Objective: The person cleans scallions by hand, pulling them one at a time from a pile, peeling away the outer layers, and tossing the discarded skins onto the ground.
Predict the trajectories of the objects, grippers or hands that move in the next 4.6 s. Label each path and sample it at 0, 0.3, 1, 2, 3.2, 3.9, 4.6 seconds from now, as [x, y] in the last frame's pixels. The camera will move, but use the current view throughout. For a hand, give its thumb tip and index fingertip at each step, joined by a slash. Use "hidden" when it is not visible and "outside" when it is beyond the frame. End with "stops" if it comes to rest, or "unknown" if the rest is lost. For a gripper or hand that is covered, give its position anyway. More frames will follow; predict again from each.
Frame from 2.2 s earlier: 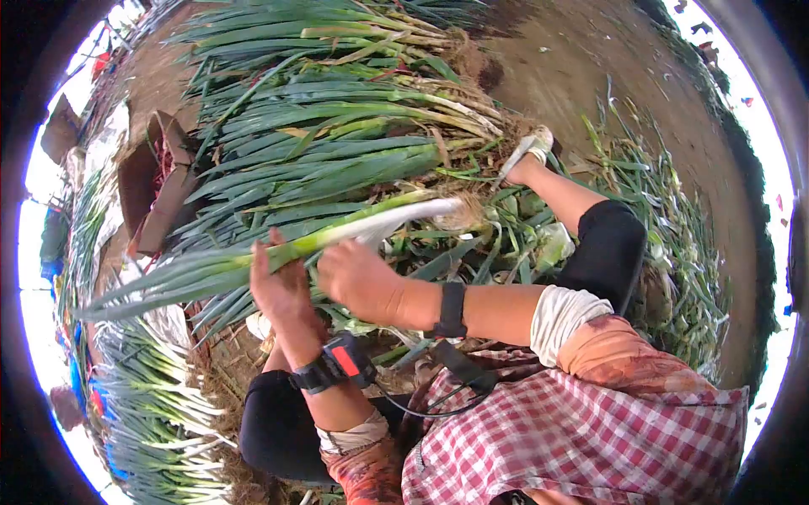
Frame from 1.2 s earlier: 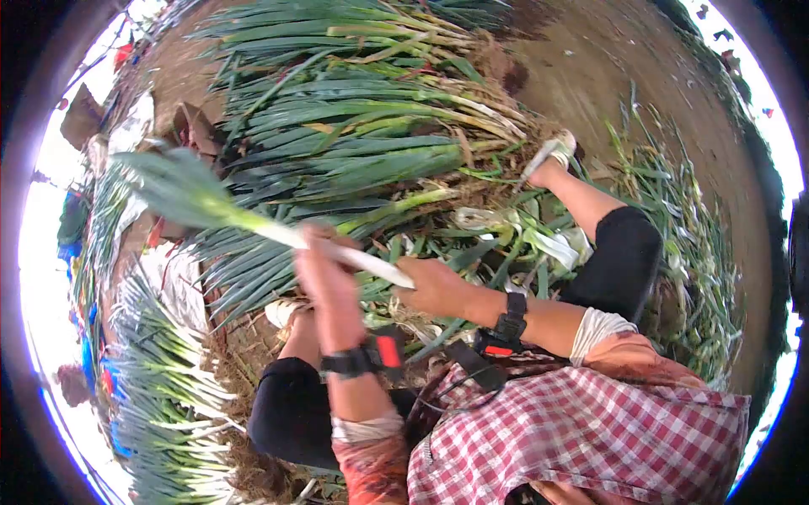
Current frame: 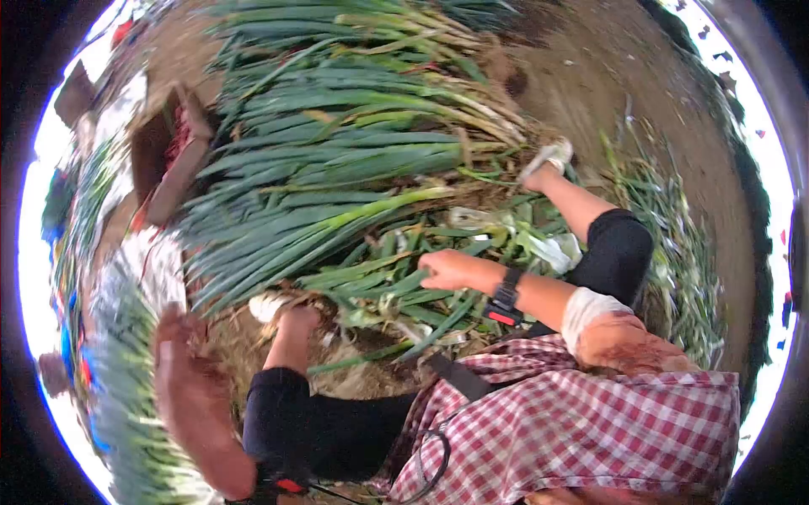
scallion: [354, 217] [376, 197] [354, 274] [329, 190] [317, 200] [364, 190] [288, 232]
left hand: [169, 325]/[176, 308] [314, 265]/[320, 257] [328, 270]/[340, 268] [427, 294]/[427, 291] [359, 253]/[374, 254] [466, 300]/[459, 296] [280, 216]/[289, 228]
right hand: [424, 284]/[425, 268] [432, 212]/[430, 188] [409, 303]/[413, 288] [427, 245]/[417, 256] [440, 271]/[431, 282] [443, 261]/[431, 242] [443, 304]/[440, 286]

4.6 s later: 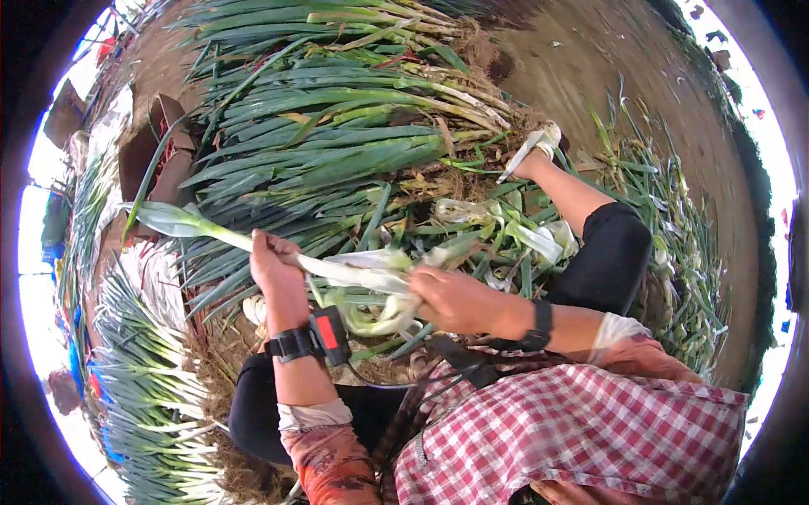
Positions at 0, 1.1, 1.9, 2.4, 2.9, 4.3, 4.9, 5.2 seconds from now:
scallion: [259, 246] [247, 281] [117, 442] hidden hidden hidden hidden hidden
scallion: hidden [374, 158] [374, 158] [374, 158] [415, 133] [353, 213] [331, 176] [329, 209]
left hand: [258, 226]/[268, 238] [213, 264]/[223, 249] [103, 440]/[96, 418] [119, 385]/[122, 351] [275, 276]/[289, 269] [335, 210]/[346, 210] [403, 274]/[413, 268] [323, 216]/[352, 223]
right hand: [418, 308]/[415, 290] [423, 301]/[430, 305] [467, 304]/[467, 288] [444, 278]/[452, 269] [457, 143]/[453, 125] [441, 288]/[446, 264] [408, 225]/[405, 243] [415, 267]/[409, 291]

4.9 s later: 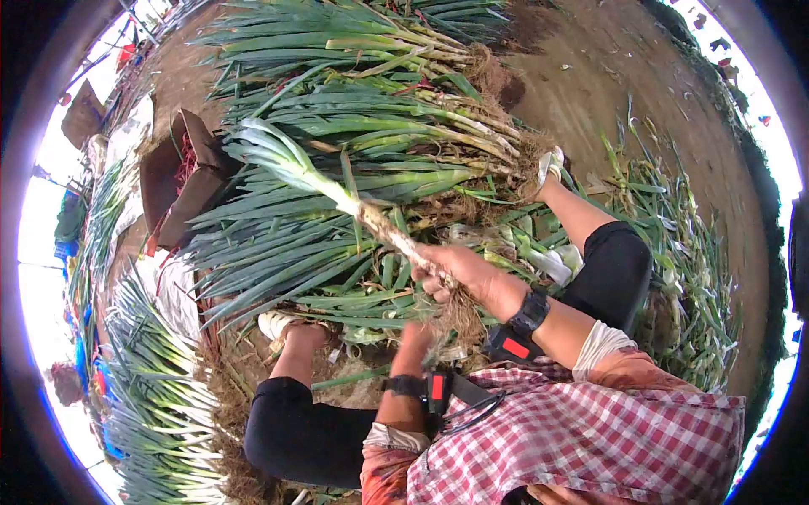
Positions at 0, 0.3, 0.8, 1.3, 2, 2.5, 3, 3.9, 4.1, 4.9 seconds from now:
scallion: [351, 206] [348, 234] [360, 237] [351, 215] [343, 232] [337, 235] [318, 234] [313, 250] [321, 251] [218, 333]
left hand: [416, 295]/[425, 290] [341, 239]/[368, 246] [371, 253]/[381, 253] [370, 268]/[375, 268] [408, 254]/[401, 256] [364, 258]/[374, 267] [353, 259]/[367, 262] [318, 253]/[332, 245] [319, 256]/[334, 245] [268, 325]/[282, 309]
right hand: [421, 249]/[418, 266] [426, 289]/[420, 311] [427, 283]/[417, 303] [435, 270]/[445, 261] [430, 286]/[435, 273] [412, 281]/[419, 275] [404, 285]/[412, 289] [507, 290]/[505, 282] [419, 262]/[423, 228] [476, 302]/[493, 302]

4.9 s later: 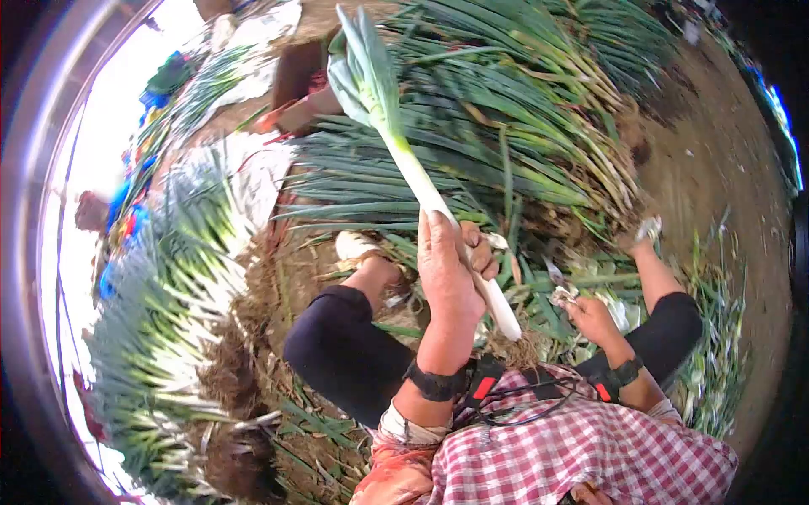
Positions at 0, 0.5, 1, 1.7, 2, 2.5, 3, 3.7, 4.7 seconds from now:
scallion: [420, 183] [141, 263] hidden hidden hidden hidden hidden hidden hidden
scallion: hidden hidden [571, 141] [586, 139] [565, 166] [546, 201] [474, 209] [435, 227] [427, 222]
left hand: [431, 217]/[443, 212] [142, 293]/[145, 279] [303, 225]/[316, 219] [494, 258]/[492, 255] [504, 248]/[505, 251] [497, 184]/[513, 183] [456, 169]/[434, 164] [424, 195]/[421, 194] [385, 193]/[384, 191]
right hand: [567, 305]/[577, 314] [539, 299]/[549, 306] [541, 301]/[548, 293] [612, 184]/[619, 170] [601, 209]/[607, 204] [580, 268]/[582, 260] [559, 282]/[564, 278] [454, 220]/[447, 224] [490, 238]/[492, 226]

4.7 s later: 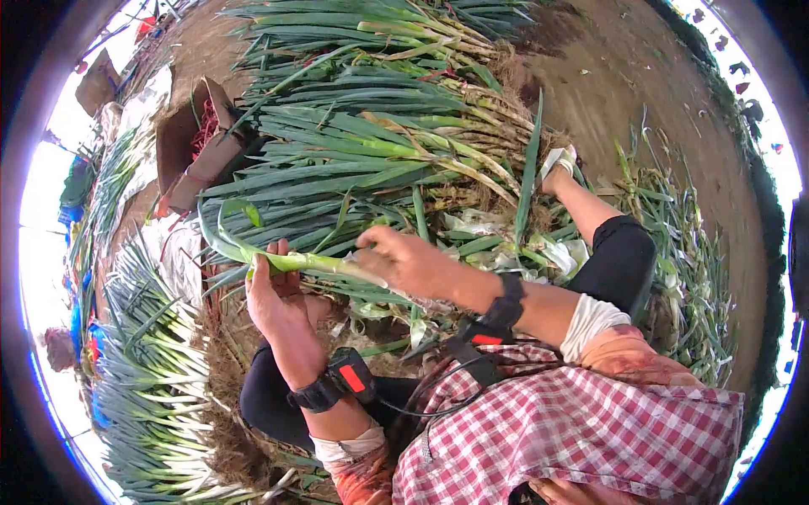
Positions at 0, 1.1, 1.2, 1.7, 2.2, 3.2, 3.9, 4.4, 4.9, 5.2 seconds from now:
scallion: [310, 263] [312, 260] [311, 262] [307, 269] [295, 265] [285, 258] [300, 253] [301, 260] [319, 262] [292, 283]
left hand: [259, 255]/[261, 250] [266, 247]/[269, 242] [267, 248]/[267, 246] [260, 254]/[266, 247] [238, 258]/[250, 247] [245, 258]/[253, 252] [265, 250]/[270, 244] [258, 258]/[264, 250] [279, 246]/[289, 235] [231, 264]/[243, 265]
right hand: [360, 262]/[364, 245] [331, 271]/[342, 257] [337, 274]/[344, 263] [353, 282]/[356, 290] [444, 242]/[446, 227] [464, 244]/[466, 246] [372, 248]/[389, 253] [367, 256]/[376, 256] [369, 237]/[377, 245] [460, 259]/[466, 256]

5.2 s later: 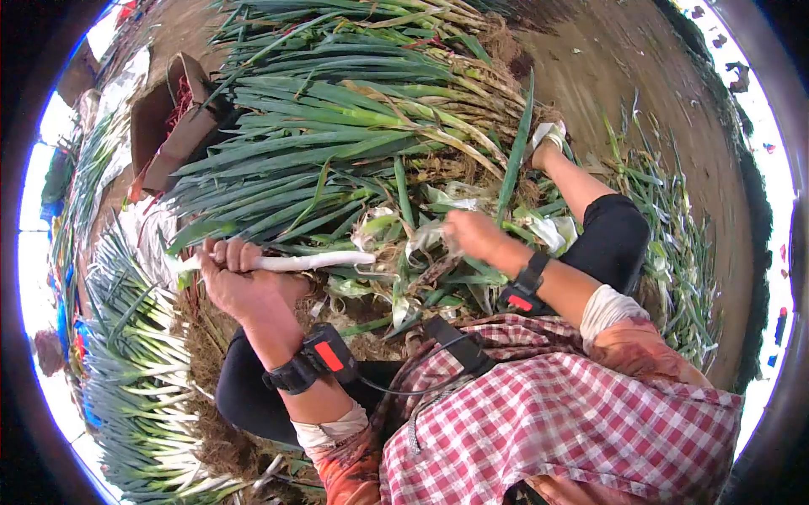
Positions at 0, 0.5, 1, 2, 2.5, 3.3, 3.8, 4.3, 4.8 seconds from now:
scallion: [265, 263] [269, 259] [181, 265] hidden hidden hidden hidden hidden hidden
scallion: [404, 125] [404, 125] [404, 125] [404, 125] [398, 125] [323, 219] [176, 319] [348, 148] [360, 165]
left hand: [199, 246]/[211, 246] [215, 251]/[226, 258] [190, 259]/[197, 231] [220, 250]/[240, 232] [340, 226]/[351, 227] [233, 179]/[244, 188] [72, 294]/[82, 289] [302, 127]/[317, 130] [339, 170]/[347, 168]
right hand: [445, 233]/[452, 230] [370, 274]/[354, 248] [459, 256]/[462, 239] [456, 181]/[463, 165] [441, 171]/[452, 170] [451, 262]/[449, 243] [522, 218]/[527, 214] [433, 271]/[441, 254] [464, 254]/[467, 226]

